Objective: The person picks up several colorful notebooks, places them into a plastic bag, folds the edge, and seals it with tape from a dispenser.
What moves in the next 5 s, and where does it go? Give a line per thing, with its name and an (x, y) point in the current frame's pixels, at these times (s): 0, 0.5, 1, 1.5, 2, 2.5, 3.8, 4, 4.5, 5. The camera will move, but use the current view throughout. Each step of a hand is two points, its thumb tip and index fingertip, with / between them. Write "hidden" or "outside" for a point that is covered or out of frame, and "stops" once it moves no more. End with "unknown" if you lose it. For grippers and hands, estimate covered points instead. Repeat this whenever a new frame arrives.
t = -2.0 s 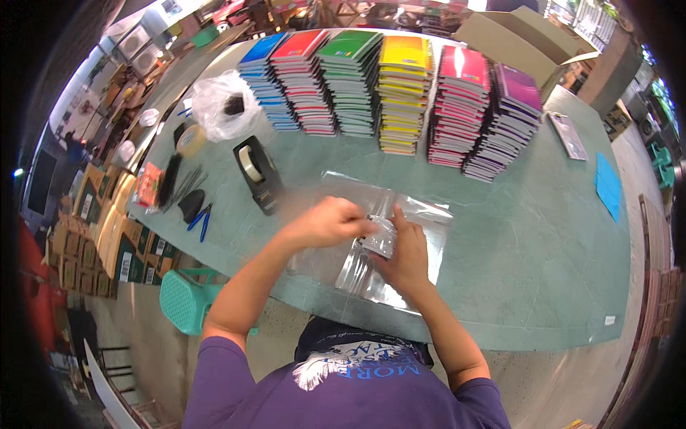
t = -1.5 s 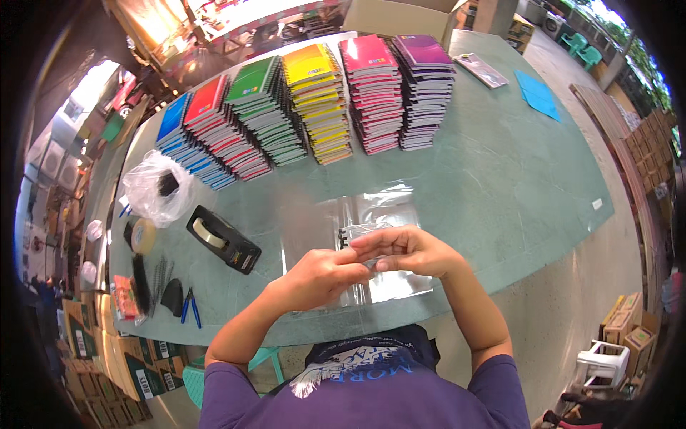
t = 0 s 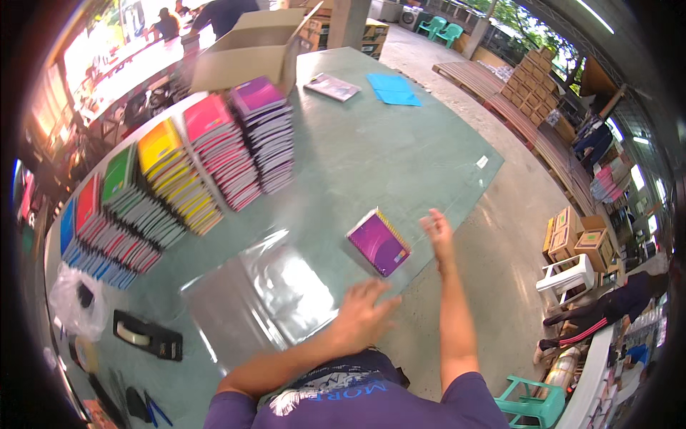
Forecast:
wrapped notebook pack with purple cover: (378, 242) (424, 149) (442, 126) (444, 132) stops
bunch of colorful spiral notebooks: hidden hidden hidden hidden hidden (120, 271) (160, 309) (155, 308) (161, 288) (184, 279)
left hand: (389, 324)/(396, 299) (383, 278)/(382, 266) (377, 272)/(375, 268) (209, 249)/(206, 239) (65, 244)/(62, 233) (83, 255)/(68, 238) (125, 284)/(129, 275) (92, 230)/(88, 218) (127, 237)/(134, 221) (149, 248)/(159, 244)
right hand: (416, 221)/(425, 209) (419, 174)/(430, 153) (434, 151)/(449, 138) (384, 197)/(392, 176) (120, 248)/(121, 272) (117, 272)/(119, 270) (169, 288)/(162, 284) (158, 311)/(154, 299) (163, 286)/(159, 277) (192, 268)/(182, 273)

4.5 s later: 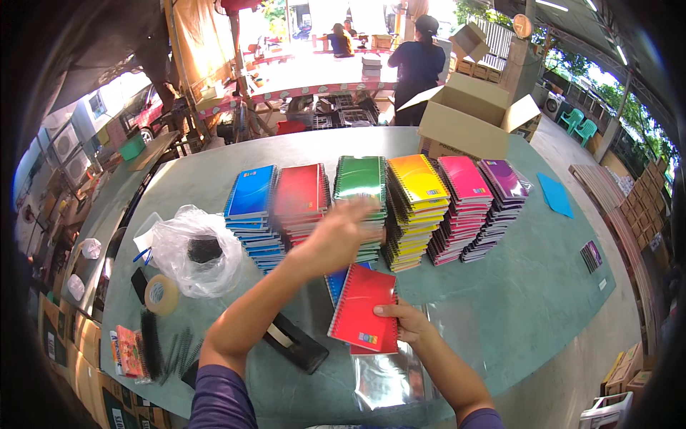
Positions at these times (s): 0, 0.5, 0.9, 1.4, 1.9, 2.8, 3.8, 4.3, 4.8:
bunch of colorful spiral notebooks: (364, 308) (390, 309) (412, 317) (433, 324) (477, 324) (485, 304) (502, 313) (486, 356) (409, 353)
left hand: (357, 245)/(375, 235) (384, 269)/(403, 272) (370, 234)/(382, 221) (419, 204)/(427, 198) (422, 200)/(414, 188) (491, 221)/(499, 210) (509, 192)/(512, 181) (452, 368)/(477, 355) (418, 367)/(384, 336)
right hand: (376, 309)/(361, 295) (410, 304)/(387, 301) (438, 293)/(414, 289) (454, 305)/(429, 307) (500, 306)/(479, 298) (509, 265)/(477, 279) (515, 290)/(490, 295) (484, 337)/(460, 343) (427, 356)/(421, 332)

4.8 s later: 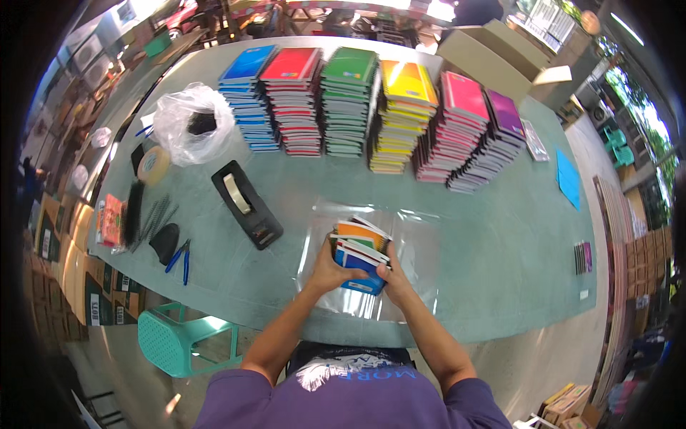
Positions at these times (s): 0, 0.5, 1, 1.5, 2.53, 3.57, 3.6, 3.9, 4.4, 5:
bunch of colorful spiral notebooks: (360, 257) (365, 266) (367, 268) (375, 284) (386, 267) stops
left hand: (365, 276)/(341, 233) (359, 295)/(344, 239) (354, 302)/(340, 250) (363, 303)/(363, 263) (382, 290)/(372, 265) (425, 314)/(417, 313) (424, 313)/(417, 312) (418, 312)/(413, 311) (411, 315)/(407, 313) (385, 321)/(384, 300)
right hand: (375, 264)/(383, 244) (357, 294)/(392, 238) (358, 306)/(381, 254) (363, 303)/(386, 261) (387, 270)/(401, 289) (461, 289)/(457, 300) (459, 292)/(454, 304) (428, 300)/(428, 300) (441, 294)/(437, 298) (431, 273)/(429, 278)

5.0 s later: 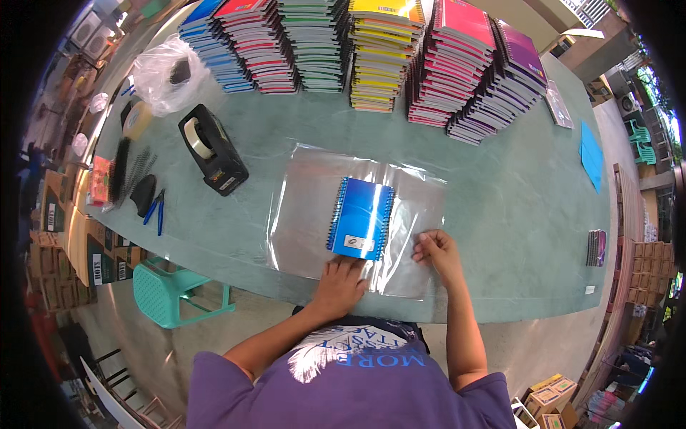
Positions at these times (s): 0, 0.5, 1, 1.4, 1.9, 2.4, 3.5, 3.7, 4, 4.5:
bunch of colorful spiral notebooks: (360, 219) (361, 210) (358, 214) (361, 213) (361, 215) (355, 212) (366, 207) (364, 206) (368, 202) (361, 213)
clear plastic wrapping sheet: (359, 222) (365, 214) (360, 218) (362, 219) (361, 219) (358, 214) (359, 207) (360, 206) (367, 205) (359, 216)
left hand: (361, 284)/(362, 259) (369, 193)/(361, 169) (372, 165)/(382, 146) (370, 202)/(366, 178) (356, 184)/(355, 167) (373, 149)/(398, 135) (339, 211)/(338, 208) (362, 221)/(353, 221) (372, 234)/(365, 230) (361, 238)/(351, 229)
right hand: (421, 235)/(419, 241) (347, 232)/(356, 236) (338, 242)/(350, 236) (342, 249)/(353, 240) (336, 249)/(345, 239) (320, 256)/(339, 231) (376, 229)/(374, 203) (374, 236)/(374, 201) (355, 238)/(373, 183) (366, 151)/(371, 118)

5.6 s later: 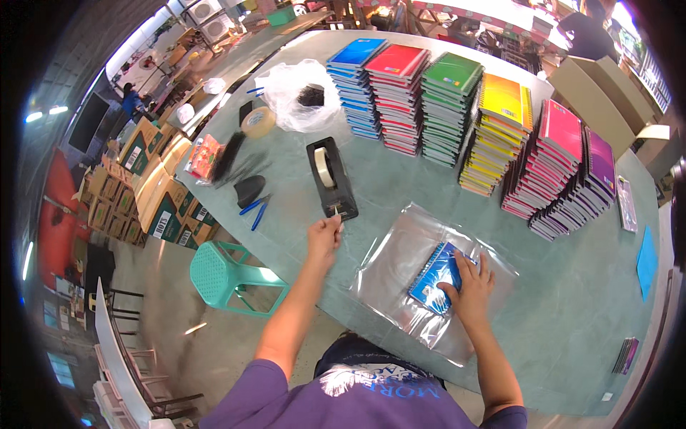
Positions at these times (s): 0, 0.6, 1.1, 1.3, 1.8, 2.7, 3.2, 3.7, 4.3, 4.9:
bunch of colorful spiral notebooks: (441, 278) (444, 277) (450, 277) (461, 265) (461, 268) (462, 271) (460, 266) (454, 269) (443, 270) (450, 268)
clear plastic wrapping sheet: (438, 280) (443, 278) (450, 277) (461, 265) (461, 268) (462, 271) (460, 266) (454, 269) (443, 270) (450, 268)
left hand: (335, 218)/(338, 228) (445, 274)/(436, 258) (425, 292)/(429, 250) (445, 264)/(450, 237) (447, 261)/(447, 227) (439, 266)/(443, 261) (452, 265)/(454, 243) (422, 289)/(442, 274) (334, 190)/(330, 193) (426, 275)/(422, 284)
right hand: (438, 287)/(455, 254) (433, 289)/(469, 251) (447, 302)/(482, 281) (453, 283)/(485, 262) (447, 301)/(484, 287) (449, 292)/(450, 279) (453, 281)/(474, 265) (447, 297)/(447, 280) (446, 283)/(450, 279) (445, 282)/(455, 260)

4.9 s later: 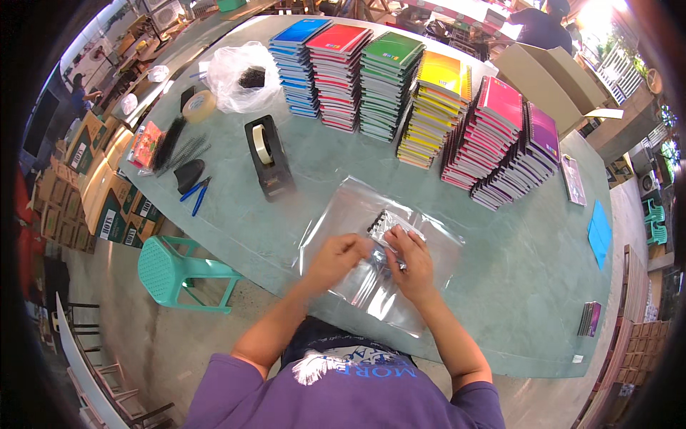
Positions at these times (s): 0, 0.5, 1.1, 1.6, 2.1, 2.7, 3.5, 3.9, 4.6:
bunch of colorful spiral notebooks: (391, 235) (393, 238) (388, 245) (375, 238) (376, 236) (387, 228) (378, 228) (377, 222) (370, 229)
clear plastic wrapping sheet: (391, 235) (393, 238) (388, 245) (376, 235) (375, 236) (387, 228) (378, 228) (377, 222) (370, 229)
left hand: (367, 245)/(364, 255) (372, 261)/(354, 268) (376, 261)/(368, 221) (363, 203)/(376, 220) (346, 273)/(350, 269) (371, 238)/(374, 236) (337, 236)/(353, 221) (366, 240)/(373, 193) (350, 252)/(361, 243)
right hand: (388, 252)/(396, 228) (399, 222)/(405, 196) (382, 271)/(404, 232) (409, 240)/(390, 227) (377, 271)/(392, 250) (375, 266)/(372, 243) (378, 264)/(374, 245) (372, 257)/(377, 245) (378, 262)/(375, 242)

